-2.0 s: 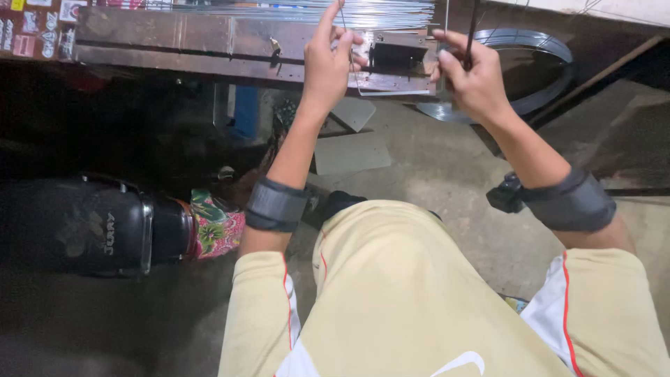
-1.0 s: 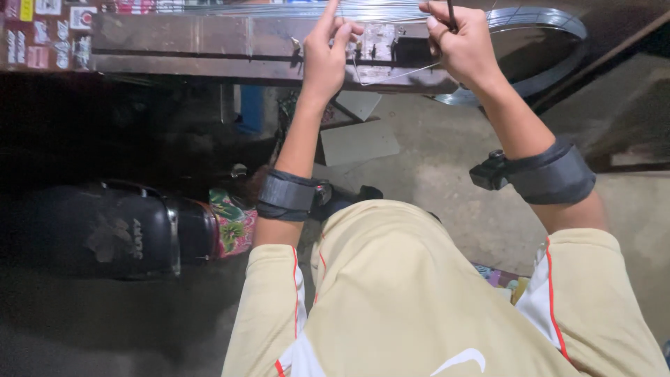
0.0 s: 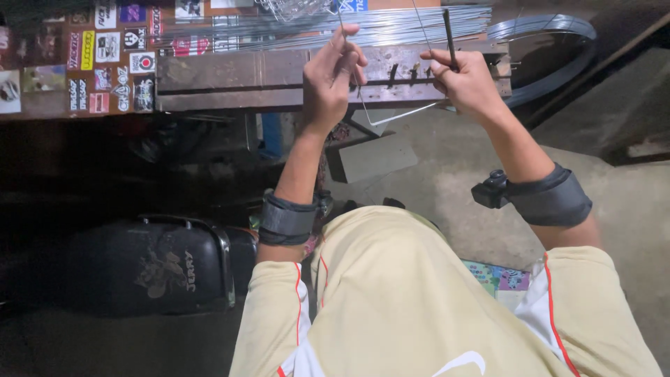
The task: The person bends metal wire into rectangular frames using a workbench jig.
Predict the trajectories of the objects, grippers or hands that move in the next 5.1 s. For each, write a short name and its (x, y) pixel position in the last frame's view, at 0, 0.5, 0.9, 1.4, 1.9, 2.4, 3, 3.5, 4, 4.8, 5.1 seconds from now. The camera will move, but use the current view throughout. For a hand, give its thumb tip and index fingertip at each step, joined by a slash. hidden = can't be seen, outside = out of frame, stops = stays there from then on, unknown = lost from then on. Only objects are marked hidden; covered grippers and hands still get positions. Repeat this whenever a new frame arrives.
rectangular wire frame: (406, 114) (409, 107) (417, 112) (415, 103) (417, 114) (416, 122) (419, 104) (304, 68) (311, 80) (427, 131) (434, 111)
wire bending hand tool: (451, 47) (479, 41) (462, 54) (479, 37) (474, 49) (473, 68) (453, 31) (438, 55) (417, 60) stops
left hand: (354, 51)/(357, 25) (337, 20)/outside (376, 30)/(389, 3) (345, 9)/outside outside (322, 16)/(334, 19) (309, 16)/(324, 8) (199, 16)/(211, 1) (231, 16)/(242, 2) (365, 31)/(385, 21) (347, 5)/outside
right hand: (432, 65)/(421, 59) (452, 61)/(445, 42) (443, 68)/(434, 48) (453, 55)/(446, 43) (448, 66)/(439, 53) (445, 81)/(433, 71) (435, 46)/(428, 33) (446, 42)/(421, 25) (419, 20)/(410, 4) (450, 78)/(434, 59) (466, 60)/(458, 34)

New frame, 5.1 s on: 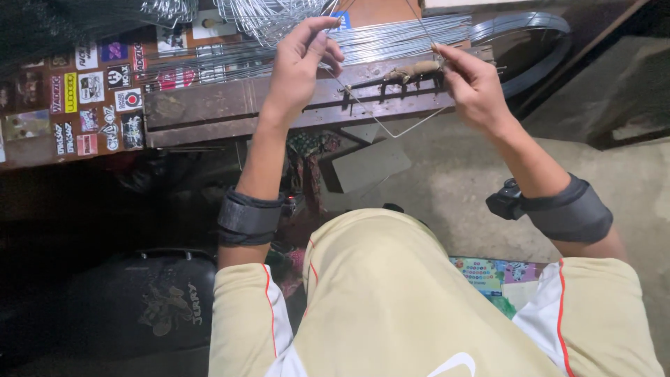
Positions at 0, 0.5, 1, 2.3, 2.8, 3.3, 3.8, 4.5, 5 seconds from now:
rectangular wire frame: (421, 123) (413, 128) (416, 131) (411, 124) (381, 111) (368, 118) (365, 108) outside outside
left hand: (326, 33)/(339, 23) (310, 33)/(323, 25) (317, 43)/(329, 36) (303, 48)/(312, 33) (266, 18)/outside (264, 15)/outside (258, 11)/outside outside outside
right hand: (446, 71)/(436, 47) (435, 81)/(426, 64) (437, 82)/(423, 69) (427, 76)/(421, 71) (410, 62)/(402, 66) (402, 70)/(393, 68) (397, 66)/(385, 70) outside outside

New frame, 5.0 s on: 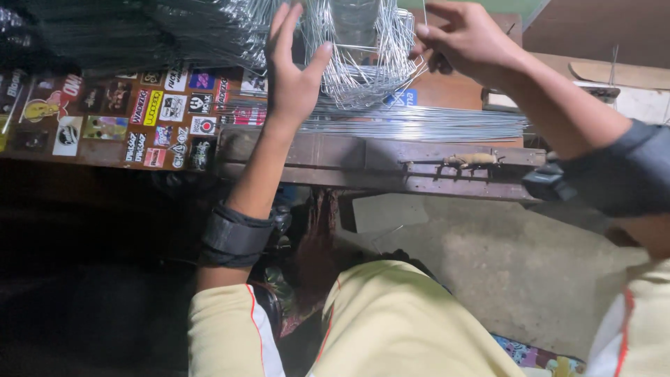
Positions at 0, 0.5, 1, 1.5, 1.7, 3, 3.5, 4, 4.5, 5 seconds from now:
long metal wire: hidden hidden hidden hidden hidden (489, 109) (500, 120) (517, 150) (507, 149) (528, 149)
left hand: (326, 46)/(294, 2) (393, 95)/(387, 74) (392, 113)/(386, 103) (397, 119)/(390, 112) (398, 119)/(391, 109) (379, 110)/(385, 107) (410, 119)/(420, 113) (399, 145)/(408, 140) (398, 149)/(405, 141) (412, 167)/(411, 144)
right hand: (418, 29)/(408, 9) (539, 99)/(514, 72) (523, 136)/(502, 117) (494, 132)/(484, 127) (495, 130)/(485, 128) (583, 117)/(581, 110) (533, 132)/(532, 123) (536, 152)/(540, 149) (530, 149)/(532, 147) (550, 149)/(555, 149)

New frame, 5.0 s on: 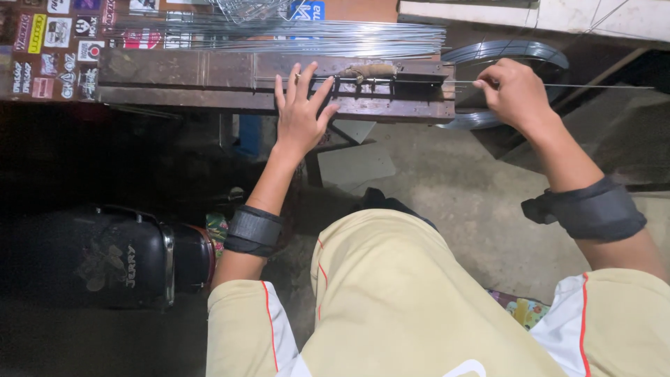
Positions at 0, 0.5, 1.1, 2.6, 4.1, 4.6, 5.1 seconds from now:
wire bending hand tool: (363, 71) (363, 71) (363, 71) (348, 66) (489, 61) (477, 49) (461, 40)
long metal wire: (450, 82) (447, 83) (434, 87) (453, 88) (441, 88) stops
left hand: (335, 107)/(330, 81) (345, 111)/(329, 77) (352, 117)/(328, 78) (348, 125)/(333, 77) (351, 112)/(329, 81) (355, 115)/(331, 77) (356, 119)/(330, 77)
right hand: (477, 84)/(483, 84) (471, 85)/(478, 85) (439, 74)/(448, 60) (366, 69)/(366, 60) (477, 76)/(506, 52) (460, 70)/(485, 40) (452, 67)/(468, 28)

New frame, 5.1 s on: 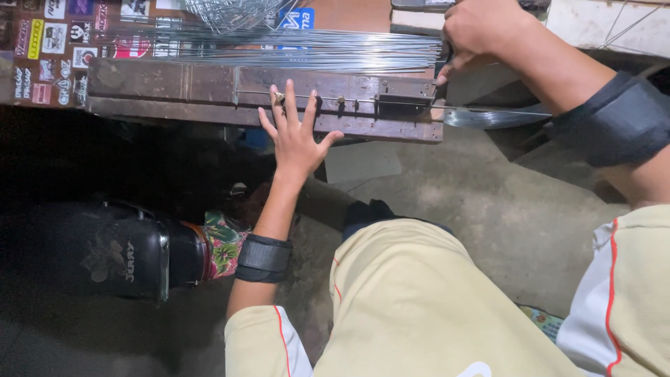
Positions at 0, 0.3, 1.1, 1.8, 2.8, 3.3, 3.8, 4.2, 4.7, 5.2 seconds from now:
wire bending hand tool: (443, 63) (438, 63) (447, 66) (453, 81) (460, 87) (458, 91) (461, 93) (461, 95) (457, 103) (455, 102)
long metal wire: (429, 106) (428, 106) (436, 107) (441, 108) (443, 110) (437, 106) (439, 106) (438, 108) (433, 108) (429, 105)
right hand: (446, 79)/(464, 37) (437, 81)/(452, 43) (445, 78)/(444, 45) (454, 83)/(463, 54) (464, 93)/(488, 65) (464, 92)/(491, 66) (463, 97)/(490, 83) (464, 99)/(500, 95) (459, 107)/(497, 131) (459, 107)/(489, 124)

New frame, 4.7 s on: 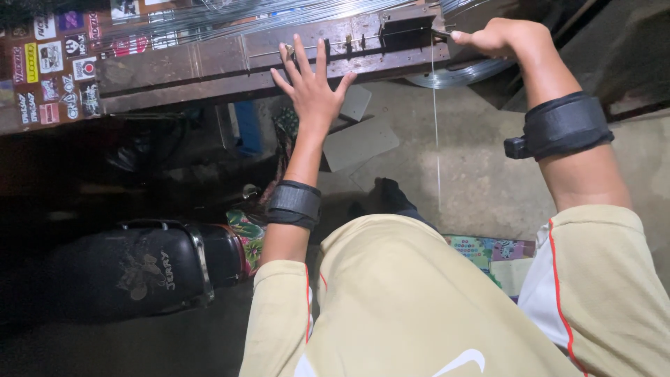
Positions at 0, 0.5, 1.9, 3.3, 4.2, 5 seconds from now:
wire bending hand tool: (450, 37) (448, 38) (443, 82) (479, 16) outside outside
long metal wire: (432, 35) (428, 32) (429, 27) (356, 16) (363, 13) (362, 15)
left hand: (355, 74)/(320, 40) (352, 73)/(319, 40) (341, 56)/(307, 16) (350, 77)/(347, 37) (354, 70)/(349, 44) (368, 51)/(359, 24)
right hand: (453, 39)/(494, 57) (453, 40)/(484, 54) (428, 87)/(432, 88) (491, 24)/(481, 17) (462, 0)/outside (449, 9)/outside

